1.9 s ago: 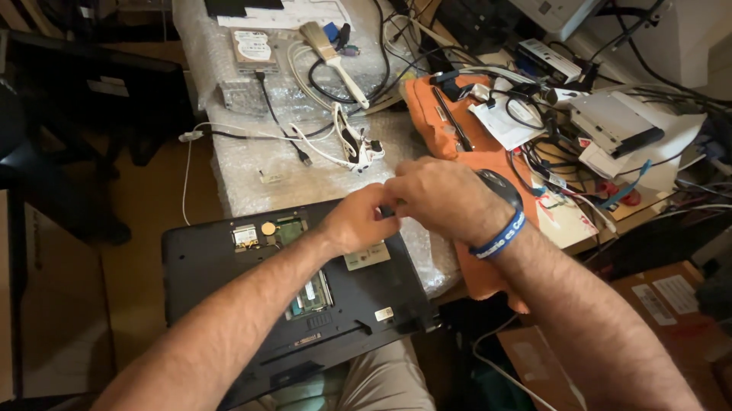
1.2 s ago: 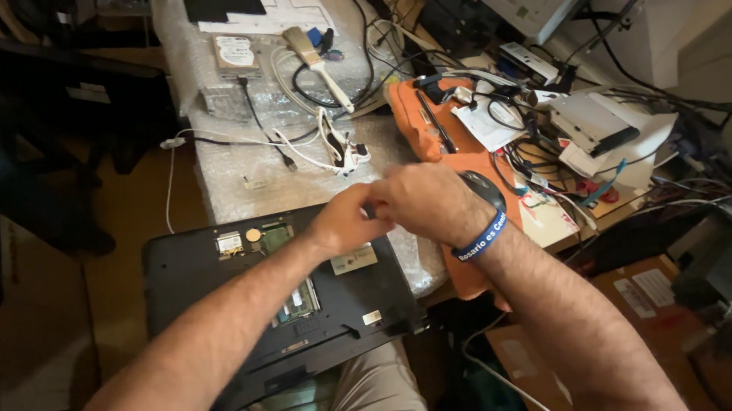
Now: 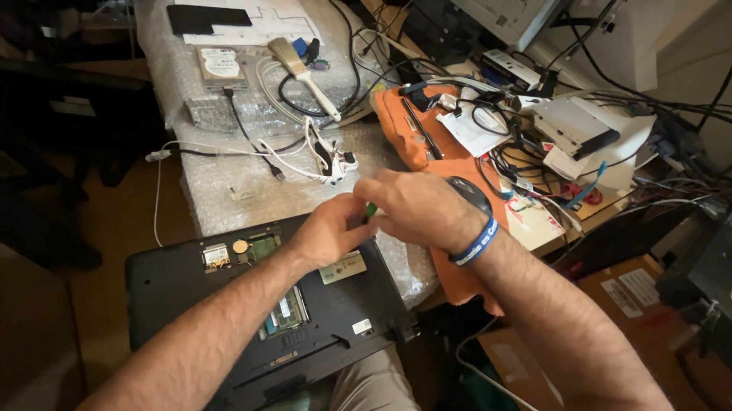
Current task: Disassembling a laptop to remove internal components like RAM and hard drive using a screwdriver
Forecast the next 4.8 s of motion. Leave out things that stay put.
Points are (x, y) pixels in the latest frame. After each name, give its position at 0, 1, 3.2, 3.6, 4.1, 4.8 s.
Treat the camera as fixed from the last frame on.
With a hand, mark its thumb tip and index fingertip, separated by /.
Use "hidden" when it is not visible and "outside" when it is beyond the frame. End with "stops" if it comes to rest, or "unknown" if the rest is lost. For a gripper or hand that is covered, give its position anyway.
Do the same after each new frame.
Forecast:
green and black screwdriver: (371, 210) (388, 204) (422, 194) (426, 201) (397, 182) (369, 182)
left hand: (380, 232)/(368, 225) (361, 239)/(361, 226) unknown
right hand: (367, 217)/(368, 201) (388, 212)/(388, 195) (437, 192)/(440, 190) (442, 201)/(445, 199) (398, 181)/(409, 174) (362, 174)/(379, 165)

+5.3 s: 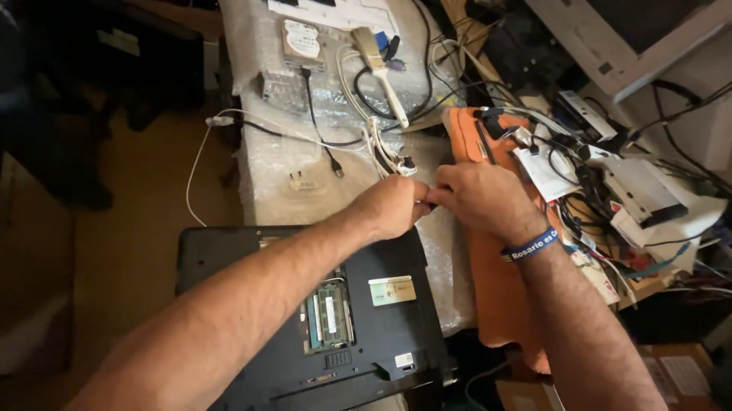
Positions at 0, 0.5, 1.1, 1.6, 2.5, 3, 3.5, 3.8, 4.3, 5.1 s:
green and black screwdriver: (432, 203) (427, 203) (429, 203) (440, 201) (433, 210) (444, 206) (450, 207) (461, 213) (482, 263) (438, 241)
left hand: (425, 211)/(431, 206) (434, 217)/(426, 209) (429, 226)/(428, 211) (434, 227)/(427, 217) (434, 229)/(428, 210) (404, 228)/(403, 225) (408, 230)/(406, 223) (413, 227)/(409, 226) (303, 174)/(306, 175) (200, 284)/(221, 279)
right hand: (428, 196)/(442, 188) (427, 202)/(433, 192) (428, 199)/(434, 191) (434, 212)/(429, 192) (435, 208)/(432, 192) (443, 213)/(441, 203) (454, 212)/(451, 204) (464, 221)/(456, 209) (481, 273)/(476, 261) (447, 247)/(451, 236)

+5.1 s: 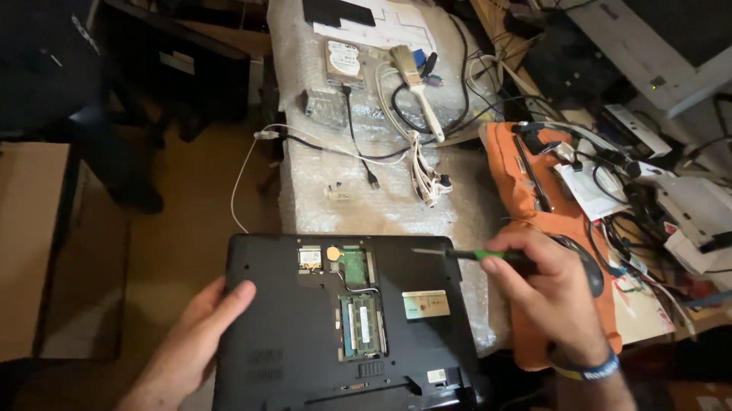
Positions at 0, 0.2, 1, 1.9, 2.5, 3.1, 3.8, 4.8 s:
black laptop: (345, 323) (344, 321) (352, 338) (336, 326) (350, 332) (361, 336) (361, 327) (360, 315)
green and black screwdriver: (478, 255) (461, 241) (494, 308) (498, 305) (496, 308) (499, 310) (496, 292) (470, 260)
left hand: (250, 285)/(267, 282) (262, 297)/(271, 281) (271, 371)/(253, 311) (250, 346)/(240, 299) (263, 349)/(254, 297) (273, 357)/(265, 300) (279, 333)/(273, 291) (288, 297)/(286, 285)
right hand: (487, 262)/(491, 251) (469, 248)/(476, 240) (515, 324)/(509, 315) (521, 319)/(509, 310) (518, 323)/(510, 313) (519, 328)/(512, 316) (518, 303)/(508, 300) (474, 269)/(481, 264)

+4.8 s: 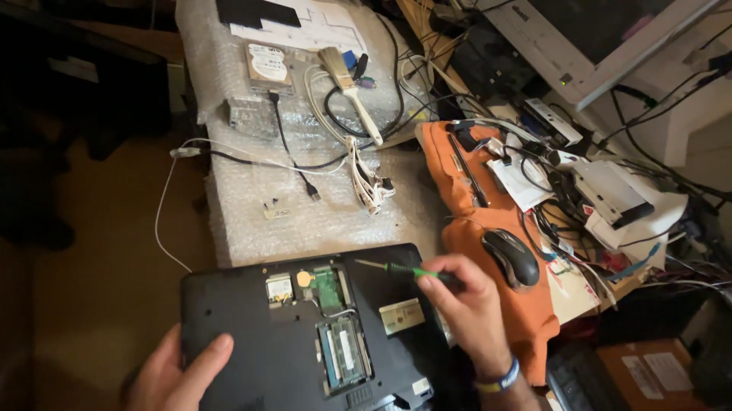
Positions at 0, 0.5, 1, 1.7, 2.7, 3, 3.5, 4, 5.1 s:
black laptop: (311, 342) (325, 358) stops
green and black screwdriver: (416, 272) (391, 246) (351, 232) (357, 232) (357, 232) (352, 245) (365, 233) (370, 209) (311, 232)
left hand: (224, 341)/(222, 326) (209, 300)/(189, 277) (350, 254)/(347, 251) (365, 252)/(346, 244) (363, 257)/(347, 249) (345, 261)/(340, 245) (325, 241)/(333, 238) (323, 235)/(323, 231) (300, 248)/(306, 235)
right hand: (421, 280)/(427, 274) (384, 246)/(389, 246) (348, 236)/(358, 224) (348, 252)/(352, 225) (343, 243)/(355, 224) (347, 247)/(351, 224) (371, 235)/(363, 228) (379, 217)/(371, 204) (307, 234)/(310, 223)

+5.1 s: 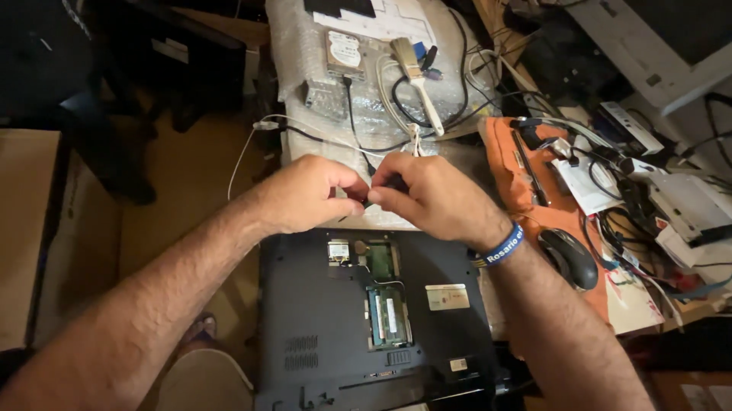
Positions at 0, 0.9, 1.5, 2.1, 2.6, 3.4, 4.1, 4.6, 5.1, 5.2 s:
green and black screwdriver: (375, 196) (344, 207) (348, 217) (343, 210) (351, 217) (372, 201) (445, 209) (531, 322) (495, 350) (493, 352)
left hand: (360, 212)/(366, 202) (361, 219)/(350, 214) (374, 235)/(346, 222) (367, 232)/(355, 213) (344, 225)/(343, 218) (337, 228)/(337, 223) (339, 174)/(340, 166) (269, 298)/(278, 290) (284, 329)/(275, 284) (282, 333)/(269, 284)
right hand: (372, 197)/(375, 189) (346, 212)/(365, 193) (347, 209)/(357, 194) (339, 217)/(356, 199) (354, 223)/(362, 198) (376, 208)/(374, 192) (450, 220)/(452, 198) (531, 354)/(525, 334) (437, 402)/(485, 360) (440, 391)/(482, 362)

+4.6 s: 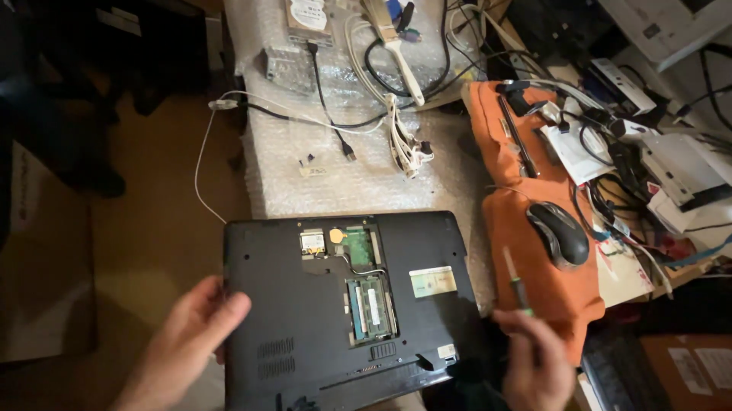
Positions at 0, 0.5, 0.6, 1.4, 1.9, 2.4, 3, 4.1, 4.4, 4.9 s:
black laptop: (349, 308) (344, 308) (344, 309) (333, 311) (344, 310) (349, 310) (353, 314) stops
green and black screwdriver: (522, 299) (485, 327) (483, 329) (480, 332) (485, 330) (512, 344) (452, 338) (421, 301) (420, 301) (422, 295)
left hand: (240, 297)/(253, 285) (258, 330)/(247, 280) (257, 333)/(241, 280) (251, 349)/(234, 293) (261, 352)/(241, 298) (256, 339)/(239, 292) (262, 342)/(249, 297) (268, 336)/(261, 293) (268, 338)/(262, 294) (267, 335)/(264, 288)
right hand: (521, 331)/(515, 311) (428, 383)/(475, 339) (431, 371)/(472, 341) (430, 363)/(469, 343) (431, 362)/(473, 342) (513, 391)/(513, 354) (486, 362)/(457, 332) (455, 324)/(426, 292) (456, 323)/(425, 291) (457, 311)/(433, 287)

